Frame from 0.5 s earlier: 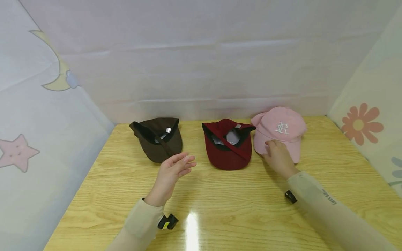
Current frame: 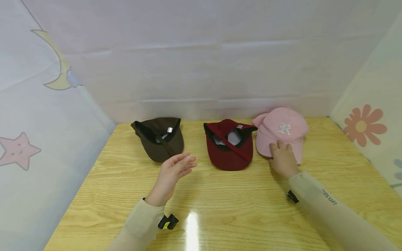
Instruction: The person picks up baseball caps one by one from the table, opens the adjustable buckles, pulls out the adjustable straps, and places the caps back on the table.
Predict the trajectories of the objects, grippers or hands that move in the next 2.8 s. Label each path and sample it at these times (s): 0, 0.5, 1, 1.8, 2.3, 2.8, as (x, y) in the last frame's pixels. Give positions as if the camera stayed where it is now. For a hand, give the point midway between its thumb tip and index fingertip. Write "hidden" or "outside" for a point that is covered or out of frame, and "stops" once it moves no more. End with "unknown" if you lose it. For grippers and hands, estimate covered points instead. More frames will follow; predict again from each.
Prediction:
pink baseball cap: (281, 133) (282, 134) (292, 126) (291, 127) (289, 117) (282, 115)
right hand: (276, 153) (283, 153) (301, 144) (318, 137) (320, 134) (314, 133)

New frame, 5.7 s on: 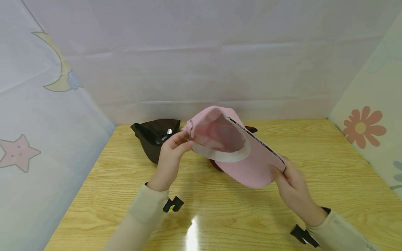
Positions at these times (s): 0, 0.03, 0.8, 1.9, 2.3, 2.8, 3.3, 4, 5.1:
pink baseball cap: (232, 145) (232, 145) (226, 147) (214, 150) (211, 153) (215, 153) (214, 155) (221, 158) (223, 160)
left hand: (195, 138) (195, 137) (191, 128) (199, 122) (203, 124) (209, 125) (210, 127) (213, 128) (218, 129)
right hand: (275, 163) (274, 163) (262, 169) (249, 167) (245, 155) (234, 135) (229, 131) (234, 125) (233, 126)

